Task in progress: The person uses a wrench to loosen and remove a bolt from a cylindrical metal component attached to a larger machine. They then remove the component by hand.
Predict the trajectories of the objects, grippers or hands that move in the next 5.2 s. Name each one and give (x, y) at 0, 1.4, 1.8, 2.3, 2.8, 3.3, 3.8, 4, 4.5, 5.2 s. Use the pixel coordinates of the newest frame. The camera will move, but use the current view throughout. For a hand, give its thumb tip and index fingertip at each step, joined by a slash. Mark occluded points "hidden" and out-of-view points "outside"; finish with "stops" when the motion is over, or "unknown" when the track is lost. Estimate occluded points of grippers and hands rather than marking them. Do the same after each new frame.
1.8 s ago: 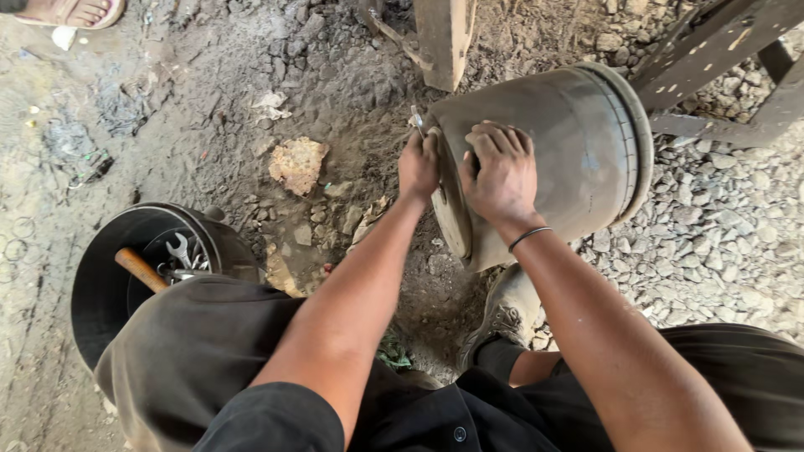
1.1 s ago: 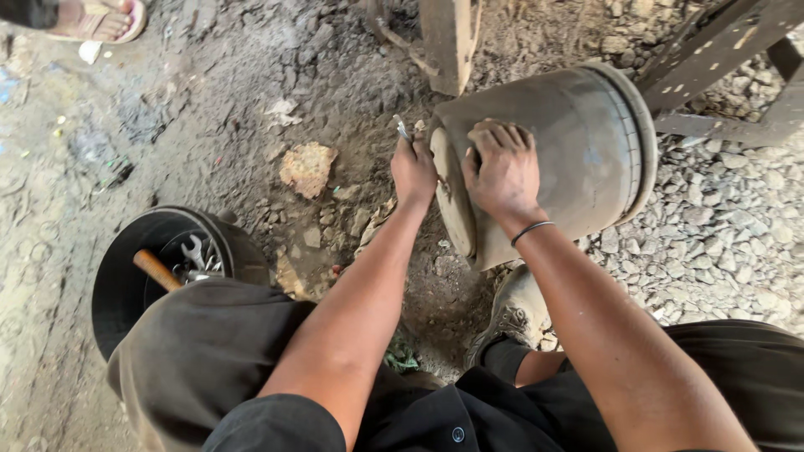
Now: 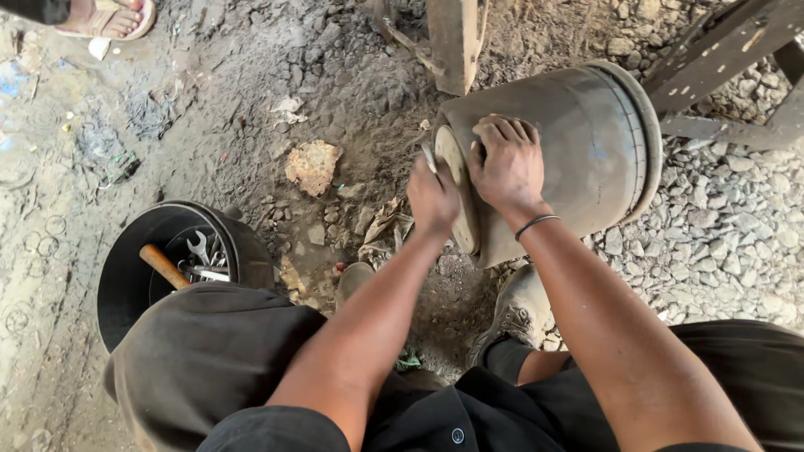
silver wrench: (441, 176) (446, 186) (441, 178) (437, 169) (424, 154) (436, 167) (424, 147) (426, 142) (432, 148) (425, 148)
left hand: (437, 159)/(439, 166) (446, 172)/(443, 185) (439, 162)/(437, 174) (435, 156)/(437, 169) (419, 136)/(427, 150) (435, 151)/(446, 161) (421, 133)/(433, 138) (427, 128)/(436, 137) (432, 137)/(436, 134) (423, 134)/(427, 141)

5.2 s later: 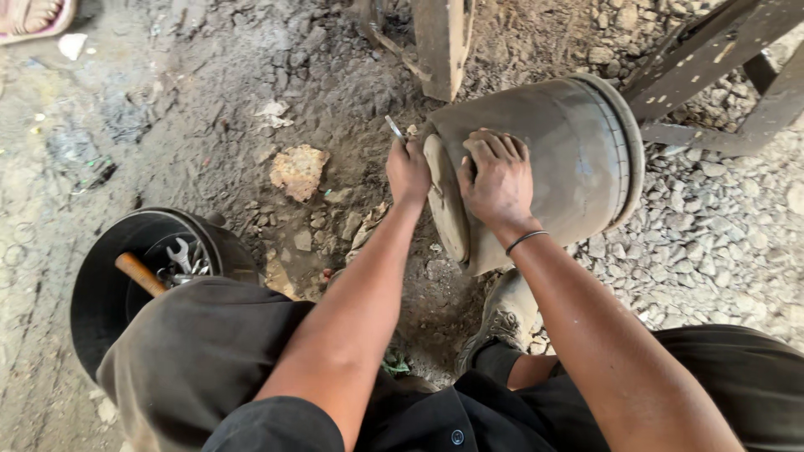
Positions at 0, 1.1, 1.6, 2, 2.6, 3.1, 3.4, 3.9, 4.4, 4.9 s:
left hand: (412, 140)/(415, 147) (426, 154)/(433, 159) (406, 136)/(412, 142) (408, 129)/(416, 142) (419, 140)/(426, 141) (406, 149)/(416, 154) (414, 126)/(416, 129) (413, 135)/(423, 144) (415, 133)/(427, 143) (407, 136)/(415, 146)

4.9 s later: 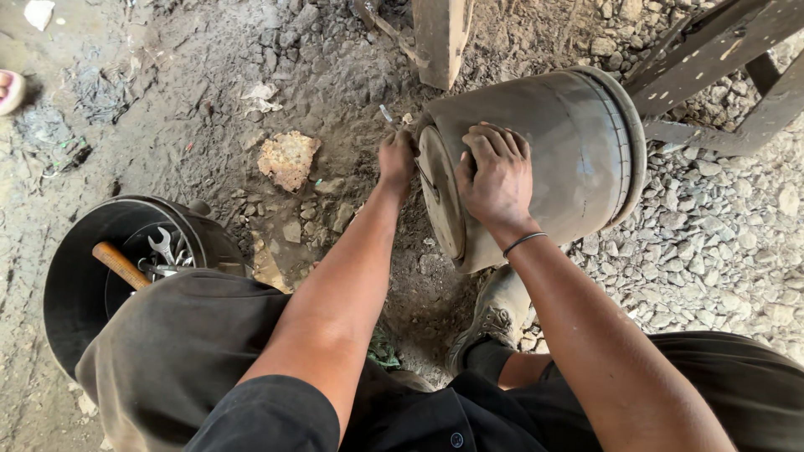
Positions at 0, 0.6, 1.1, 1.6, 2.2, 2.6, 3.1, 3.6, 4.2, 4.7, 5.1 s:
silver wrench: (407, 149) (444, 207) (405, 152) (425, 178) (410, 151) (413, 147) (435, 159) (419, 169) (408, 143) (408, 145) (418, 145)
left hand: (406, 134)/(414, 144) (444, 199)/(437, 198) (401, 137)/(411, 145) (425, 169)/(434, 176) (407, 129)/(411, 142) (414, 131)/(424, 142) (435, 155)/(438, 158) (417, 159)/(419, 168) (406, 129)/(417, 136) (403, 129)/(415, 143) (418, 132)/(426, 128)

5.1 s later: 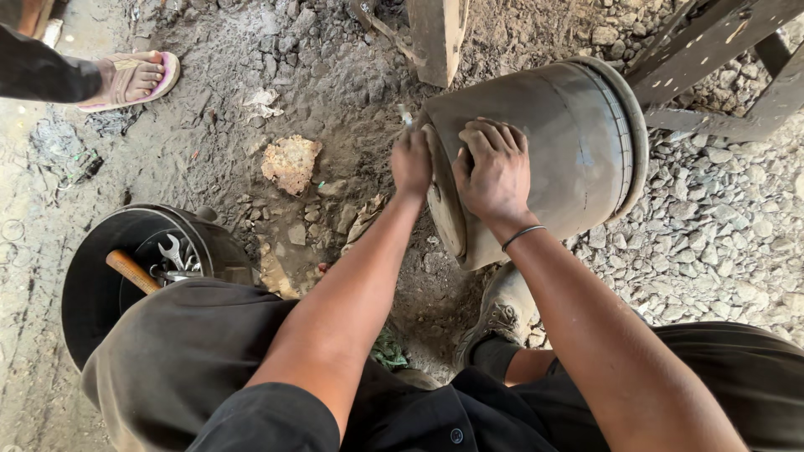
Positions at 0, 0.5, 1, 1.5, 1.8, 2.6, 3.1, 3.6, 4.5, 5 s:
silver wrench: (418, 144) (445, 217) (403, 151) (404, 148) (413, 145) (388, 159) (403, 151) (405, 176) (394, 177) (390, 177)
left hand: (418, 132)/(426, 128) (452, 214)/(438, 207) (392, 129)/(404, 143) (400, 129)/(412, 138) (412, 128)/(422, 137) (388, 153)/(399, 158) (395, 129)/(407, 139) (378, 147)/(391, 152) (383, 159)/(393, 164) (344, 154)/(373, 162)

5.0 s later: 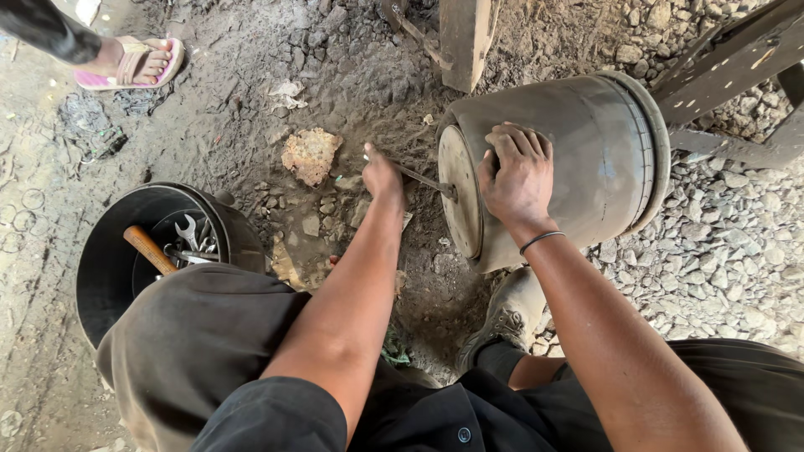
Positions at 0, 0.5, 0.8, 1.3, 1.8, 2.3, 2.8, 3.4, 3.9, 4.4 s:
silver wrench: (407, 173) (401, 184) (393, 188) (395, 188) (396, 188) (393, 189) stops
left hand: (364, 146)/(392, 157) (361, 169)/(385, 171) (355, 178)/(378, 173) (362, 183)/(370, 175) (346, 163)/(366, 171) (351, 160)/(368, 172) (357, 164)/(361, 176) (364, 169)/(365, 170) (364, 167)/(376, 168) (375, 175)/(384, 172)

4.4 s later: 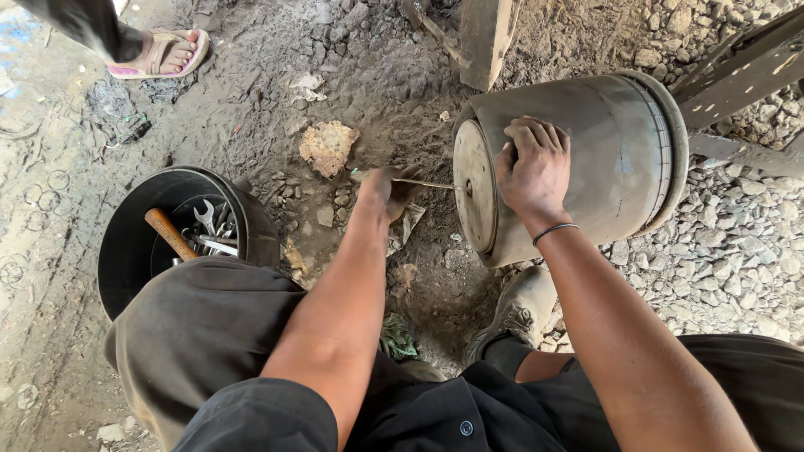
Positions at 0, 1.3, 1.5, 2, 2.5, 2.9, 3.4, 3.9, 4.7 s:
dusty gray cylindrical air spring: (570, 167) (568, 170) (569, 169) (569, 170) (579, 171) (581, 172) (564, 174) (575, 175) (547, 158)
silver wrench: (410, 181) (419, 200) (418, 198) (416, 195) (417, 193) (396, 113) (257, 162) hidden hidden
left hand: (397, 170)/(405, 168) (396, 195)/(405, 186) (398, 194)/(406, 183) (390, 185)/(404, 186) (386, 176)/(399, 181) (410, 114)/(411, 126) (298, 121)/(304, 130) (207, 165)/(207, 169) (503, 123)/(468, 123)
right hand: (512, 146)/(511, 132) (511, 147)/(510, 133) (513, 146)/(513, 133) (511, 146)/(511, 133) (517, 147)/(517, 134) (519, 147)/(519, 135) (508, 151)/(506, 140) (510, 145)/(511, 134) (678, 132)/(645, 160)

